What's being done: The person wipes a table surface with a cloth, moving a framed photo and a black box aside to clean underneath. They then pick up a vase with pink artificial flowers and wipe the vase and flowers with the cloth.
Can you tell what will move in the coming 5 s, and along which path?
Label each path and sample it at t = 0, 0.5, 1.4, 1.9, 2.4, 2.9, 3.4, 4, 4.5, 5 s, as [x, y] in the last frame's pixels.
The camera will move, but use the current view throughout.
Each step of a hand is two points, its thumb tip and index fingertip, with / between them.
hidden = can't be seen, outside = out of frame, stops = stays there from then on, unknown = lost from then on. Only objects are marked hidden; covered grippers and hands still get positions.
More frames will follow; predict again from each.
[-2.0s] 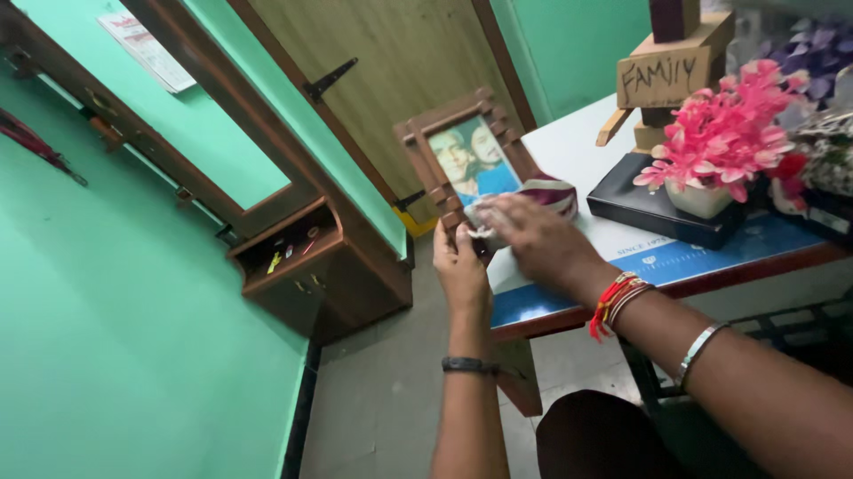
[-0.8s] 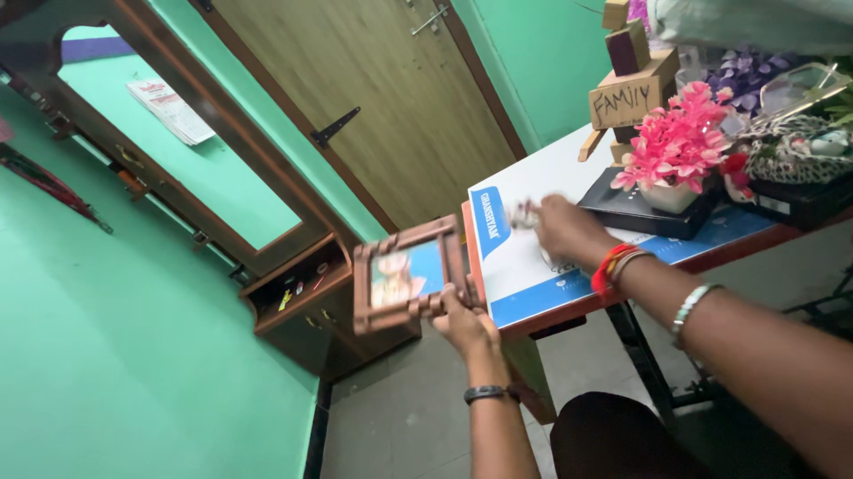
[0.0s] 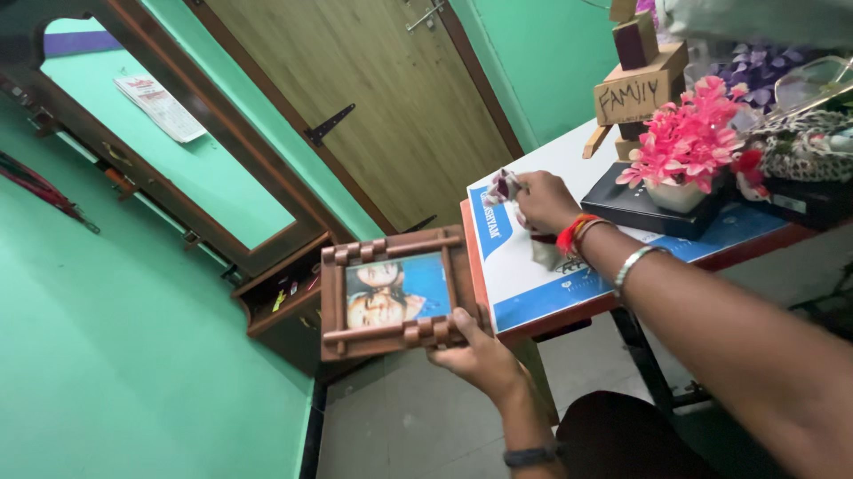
brown framed photo: [396, 291] [415, 284] [409, 251] [402, 256] [411, 252] [385, 291] [423, 206] [418, 192] [409, 172] [402, 196]
white and maroon cloth: [513, 200] [505, 198] [491, 196] [511, 198] [530, 199] [491, 179] [542, 202] [513, 219] [555, 192] [557, 190]
left hand: [456, 312]/[429, 324] [481, 313]/[449, 320] [462, 275]/[438, 290] [458, 283]/[438, 300] [461, 287]/[447, 298] [386, 344]/[389, 326] [434, 240]/[437, 238] [426, 223]/[427, 218] [409, 208]/[410, 202] [396, 240]/[402, 238]
right hand: [519, 192]/[511, 191] [466, 241]/[455, 256] [502, 211]/[495, 203] [445, 242]/[441, 240] [509, 224]/[517, 196] [501, 192]/[501, 190] [511, 213]/[512, 202] [482, 243]/[487, 222] [515, 192]/[516, 207] [516, 207]/[531, 182]

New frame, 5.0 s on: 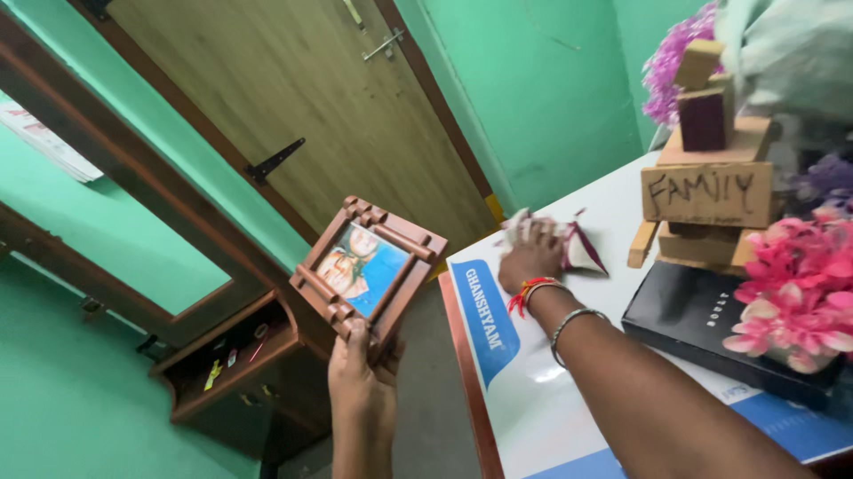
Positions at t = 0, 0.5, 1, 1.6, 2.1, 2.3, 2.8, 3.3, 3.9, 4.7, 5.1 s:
brown framed photo: [364, 270] [475, 244] [500, 273] [523, 284] [555, 272] stops
white and maroon cloth: [553, 239] [485, 366] [562, 467] [539, 382] [566, 396] outside [577, 442] [678, 460] [566, 392] [680, 374] [655, 382]
left hand: [355, 322]/[363, 316] [447, 287]/[458, 281] [465, 302]/[482, 304] [497, 313]/[479, 326] [500, 331]/[472, 328] [563, 382]/[567, 373] [555, 358]/[549, 328] [666, 368]/[633, 327] [557, 442]/[534, 396] outside/[650, 385] [657, 467]/[653, 390]
right hand: [504, 259]/[521, 228] [468, 417]/[471, 414] outside [565, 394]/[538, 364] [584, 434]/[564, 379] outside/[528, 437] [554, 422]/[524, 379] [664, 455]/[631, 394] [556, 473]/[522, 429] [690, 446]/[654, 397] [633, 444]/[603, 407]

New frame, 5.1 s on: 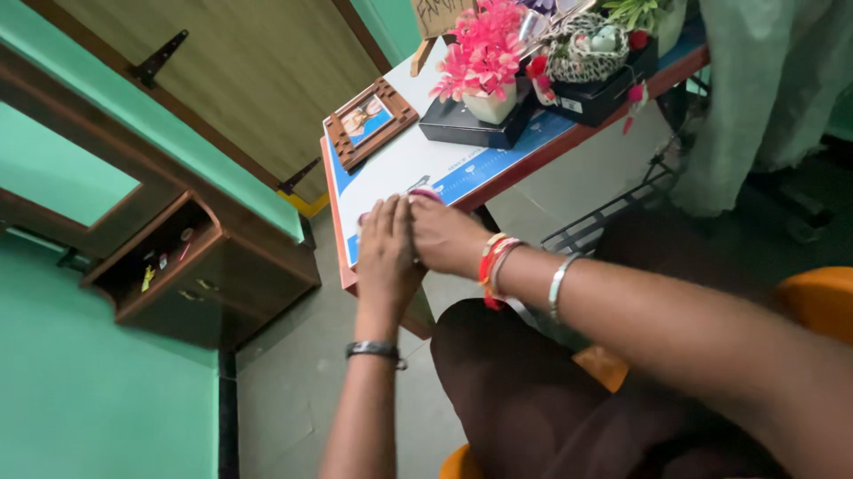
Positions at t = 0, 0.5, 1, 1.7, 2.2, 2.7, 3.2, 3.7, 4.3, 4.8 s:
white and maroon cloth: [416, 197] [455, 187] [398, 228] [439, 184] [467, 177] [386, 227] [461, 184] [416, 199] [453, 185] [469, 174]
left hand: [421, 248]/[403, 196] [503, 193]/[495, 156] [384, 271]/[368, 236] [455, 226]/[443, 183] [450, 226]/[441, 187] [383, 264]/[365, 233] [455, 227]/[443, 190] [403, 249]/[392, 207] [438, 230]/[430, 191] [445, 226]/[442, 182]
right hand: [413, 241]/[394, 223] [506, 206]/[480, 187] [396, 281]/[388, 266] [462, 224]/[443, 213] [466, 234]/[450, 220] [389, 278]/[382, 264] [459, 240]/[448, 227] [411, 258]/[408, 248] [444, 232]/[432, 223] [459, 229]/[442, 213]

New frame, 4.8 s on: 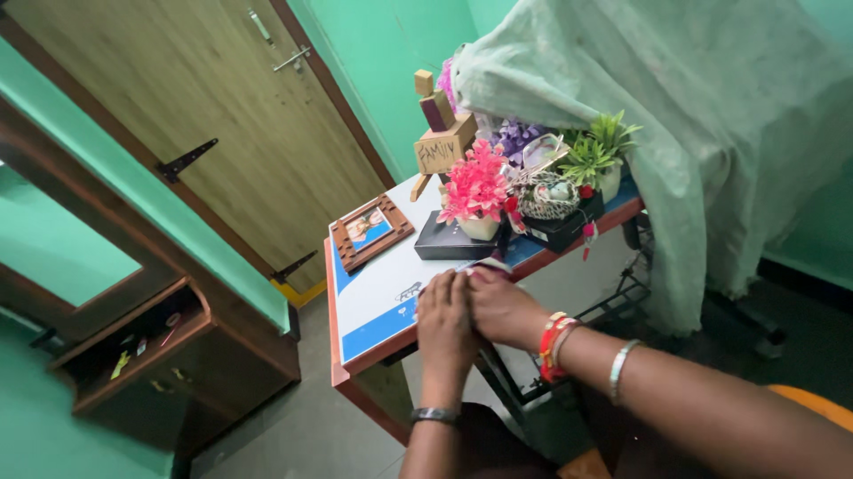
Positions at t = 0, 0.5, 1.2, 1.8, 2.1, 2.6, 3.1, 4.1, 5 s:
white and maroon cloth: [482, 267] [423, 301] [478, 283] [431, 312] [444, 303] [486, 291] [398, 320] [484, 302] [450, 324]
flat black box: [457, 239] [457, 239] [457, 239] [457, 239] [457, 239] [457, 239] [457, 239] [457, 239] [408, 258]
left hand: [458, 312]/[458, 273] [404, 346]/[394, 310] [474, 324]/[464, 286] [405, 356]/[400, 320] [432, 339]/[426, 307] [474, 323]/[470, 289] [377, 362]/[367, 325] [531, 331]/[537, 281] [412, 285]/[398, 269]
right hand: [470, 316]/[455, 300] [408, 354]/[403, 342] [473, 330]/[459, 315] [409, 366]/[399, 349] [436, 350]/[421, 337] [479, 333]/[460, 308] [383, 370]/[375, 355] [530, 320]/[511, 290] [476, 330]/[451, 309]

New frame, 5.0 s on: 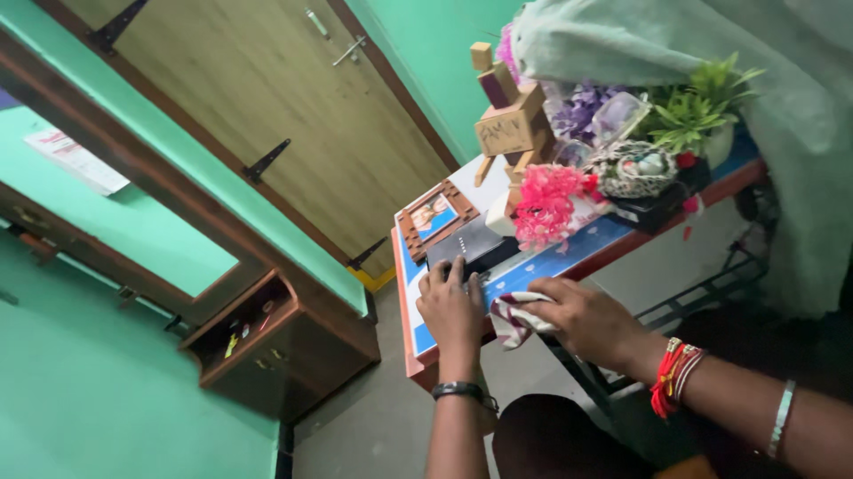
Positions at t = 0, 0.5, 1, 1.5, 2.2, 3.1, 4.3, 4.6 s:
white and maroon cloth: [520, 317] [529, 300] [540, 292] [541, 293] [540, 294] [492, 295] [516, 311] [458, 255]
flat black box: [469, 247] [456, 261] [456, 261] [456, 261] [456, 261] [476, 245] [471, 248] [468, 262]
white vase with pink flowers: [540, 206] [540, 206] [564, 212] [566, 212] [561, 180] stops
left hand: [475, 274]/[460, 259] [518, 258]/[498, 207] [522, 226]/[525, 208] [514, 238]/[516, 227] [548, 211]/[533, 196] [479, 273]/[426, 248] [488, 292]/[423, 253] [489, 290]/[427, 259]
right hand: [549, 321]/[520, 300] [538, 312]/[527, 285] [540, 312]/[541, 296] [541, 313]/[538, 294] [540, 317]/[534, 295] [507, 311]/[507, 300] [527, 294]/[523, 302] [492, 261]/[468, 248]

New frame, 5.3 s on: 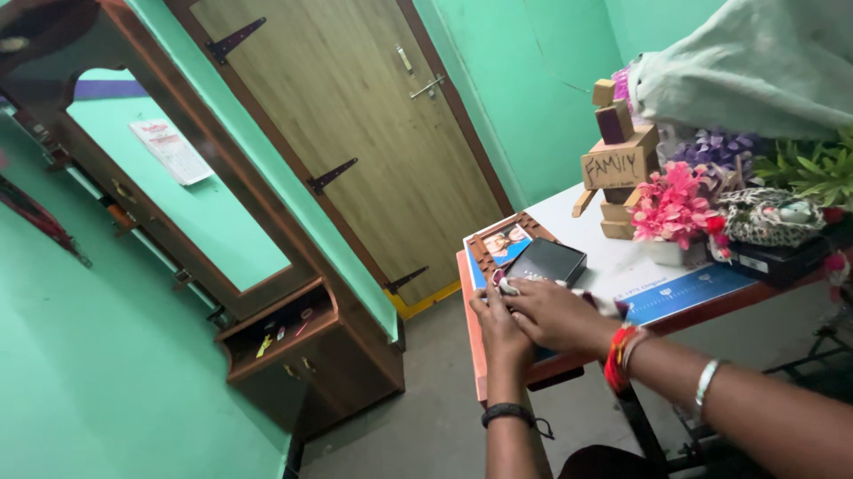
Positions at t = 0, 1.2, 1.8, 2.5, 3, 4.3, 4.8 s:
white and maroon cloth: [533, 287] [565, 238] [576, 445] [501, 369] [587, 265] outside [584, 255]
flat black box: [544, 269] [499, 259] [479, 271] [433, 308] [409, 332] [379, 352] [389, 345]
left hand: [520, 299]/[485, 274] [487, 289]/[464, 289] [471, 305]/[458, 303] [412, 365]/[426, 347] [386, 396]/[395, 370] [363, 420]/[366, 390] [373, 411]/[371, 381]
right hand: [514, 317]/[501, 298] [560, 262]/[572, 240] [581, 410]/[566, 417] [475, 399]/[471, 399] [573, 290]/[594, 263] outside [569, 280]/[578, 249]

